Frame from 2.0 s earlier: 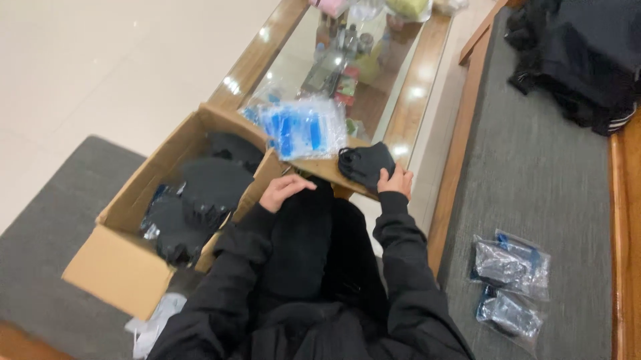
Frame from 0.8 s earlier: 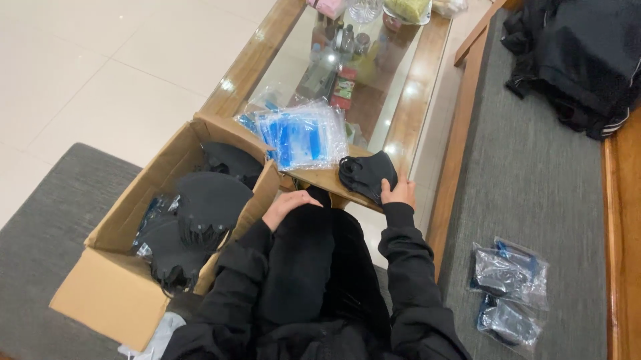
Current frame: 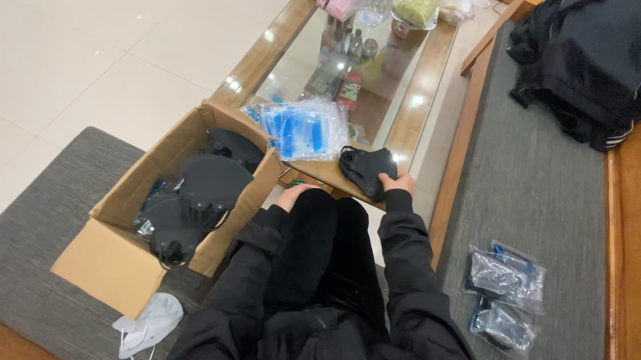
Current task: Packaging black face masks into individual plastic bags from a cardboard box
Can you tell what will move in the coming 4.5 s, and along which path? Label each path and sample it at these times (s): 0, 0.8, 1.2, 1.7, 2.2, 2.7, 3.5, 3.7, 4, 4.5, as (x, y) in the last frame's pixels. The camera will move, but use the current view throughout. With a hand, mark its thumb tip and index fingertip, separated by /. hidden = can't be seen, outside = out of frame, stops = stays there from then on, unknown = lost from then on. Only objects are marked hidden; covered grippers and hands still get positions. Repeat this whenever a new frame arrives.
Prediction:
stack of black face masks: (368, 169) (368, 174) (378, 172) (375, 172) (378, 180) (358, 193) (353, 196) (357, 197) (371, 196) (365, 198)
left hand: (301, 180)/(318, 184) (328, 201)/(315, 174) (365, 176)/(372, 144) (367, 176)/(377, 151) (369, 184)/(375, 160) (356, 200)/(323, 170) (345, 183)/(330, 193) (349, 188)/(334, 187) (320, 162)/(319, 136) (323, 169)/(316, 141)
right hand: (382, 173)/(396, 174) (379, 178)/(398, 172) (375, 177)/(392, 166) (376, 183)/(388, 169) (381, 186)/(390, 173) (368, 199)/(373, 195) (355, 203)/(360, 195) (359, 202)/(364, 196) (374, 200)/(380, 199) (369, 203)/(375, 200)

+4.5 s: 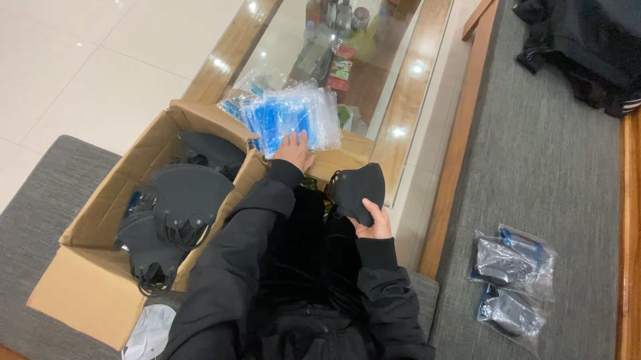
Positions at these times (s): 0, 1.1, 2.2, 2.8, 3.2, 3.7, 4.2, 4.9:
stack of black face masks: (358, 192) (354, 194) (380, 185) (369, 189) (377, 187) (375, 185) (383, 186) (351, 197)
clear plastic bag with blue print: (292, 120) (286, 117) (337, 149) (341, 145) (340, 149) (357, 158) (364, 165) (343, 185)
left hand: (314, 158)/(303, 129) (286, 126)/(291, 120) (351, 174)/(349, 172) (347, 168)/(351, 165) (350, 175)/(348, 176) (359, 181)/(357, 183) (372, 206)/(370, 198) (351, 203)/(347, 192)
right hand: (362, 198)/(369, 193) (359, 201)/(365, 194) (378, 189)/(392, 187) (366, 193)/(379, 188) (374, 191)/(388, 187) (370, 192)/(384, 181) (385, 185)/(391, 186) (377, 190)/(375, 191)

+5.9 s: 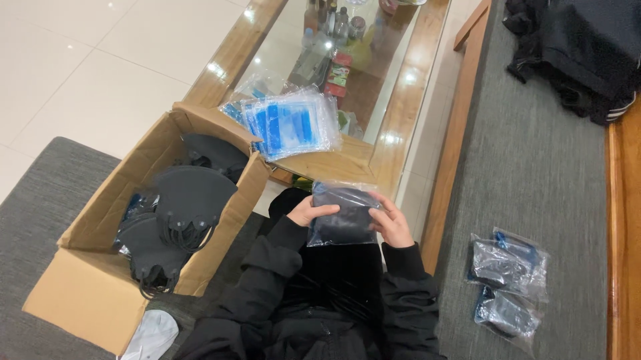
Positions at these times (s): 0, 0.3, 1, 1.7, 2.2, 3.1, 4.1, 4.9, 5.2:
stack of black face masks: (344, 214) (331, 198) (366, 170) (370, 171) (371, 176) (366, 177) (382, 177) (487, 295) (505, 304)
clear plastic bag with blue print: (344, 213) (331, 198) (366, 170) (370, 171) (371, 176) (366, 175) (383, 177) (489, 296) (510, 305)
left hand: (345, 208)/(343, 195) (327, 188)/(323, 181) (356, 177)/(352, 144) (357, 173)/(357, 154) (356, 173)/(353, 157) (352, 181)/(349, 159) (318, 199)/(320, 195) (319, 200)/(319, 194) (310, 202)/(310, 192)
right hand: (370, 211)/(372, 190) (387, 197)/(415, 185) (362, 183)/(383, 158) (363, 184)/(386, 163) (366, 188)/(386, 168) (358, 187)/(374, 174) (372, 184)/(383, 184) (473, 291)/(480, 308) (486, 300)/(498, 324)

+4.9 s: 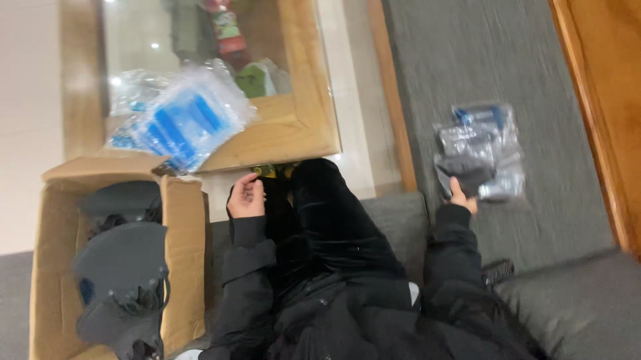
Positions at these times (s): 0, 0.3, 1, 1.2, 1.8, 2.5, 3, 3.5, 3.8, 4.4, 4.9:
stack of black face masks: (465, 174) (484, 174) (467, 182) stops
clear plastic bag with blue print: (467, 174) (489, 172) (469, 180) stops
stack of black face masks: (122, 265) (122, 265) (122, 265) (122, 265) (118, 262) (129, 257) (250, 201) (275, 137) (276, 136) (270, 134) (262, 161)
left hand: (257, 181)/(254, 175) (251, 187)/(245, 178) (254, 188)/(248, 174) (253, 204)/(248, 183) (88, 269)/(23, 273) (107, 266)/(38, 269) (237, 218)/(224, 201) (263, 151)/(256, 127) (266, 145)/(255, 124) (270, 173)/(243, 157) (271, 177)/(256, 164)
right hand: (450, 177)/(464, 188) (465, 180)/(484, 193) (470, 171)/(494, 175) (372, 160)/(373, 155) (298, 198)/(295, 197) (300, 196)/(297, 195) (281, 203)/(284, 164) (266, 147)/(274, 126) (268, 146)/(276, 121) (274, 143)/(283, 126) (272, 167)/(276, 156)

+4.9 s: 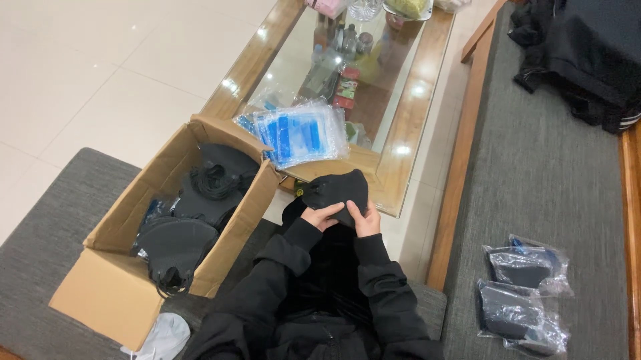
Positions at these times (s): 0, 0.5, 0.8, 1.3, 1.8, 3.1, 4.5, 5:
stack of black face masks: (338, 193) (328, 196) (323, 193) (320, 194) (322, 193) (317, 182) (323, 185) (325, 186)
left hand: (345, 207)/(334, 192) (336, 201)/(329, 197) (332, 197)/(326, 195) (328, 198)/(320, 197) (332, 195)/(327, 193) (329, 202)/(324, 191) (334, 195)/(331, 184) (337, 196)/(334, 186)
right hand: (349, 200)/(355, 194) (338, 210)/(356, 191) (335, 208)/(353, 188) (333, 207)/(348, 188) (333, 208)/(345, 194) (379, 189)/(382, 190) (371, 197)/(378, 185) (343, 199)/(357, 179)

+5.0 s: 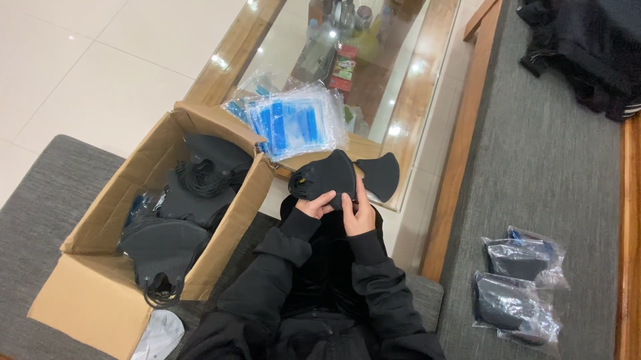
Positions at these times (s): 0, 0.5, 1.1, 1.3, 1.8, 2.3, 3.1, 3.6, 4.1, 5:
single black face mask: hidden hidden hidden hidden (338, 178) (376, 166) (374, 171) stops
right hand: (345, 196)/(360, 175) (343, 197)/(356, 175) (347, 195)/(346, 192) (347, 195)/(346, 191) (354, 192)/(352, 189) (386, 182)/(388, 182) (387, 186)/(389, 185) (377, 189)/(387, 182) (377, 189)/(386, 182) (357, 190)/(360, 178)

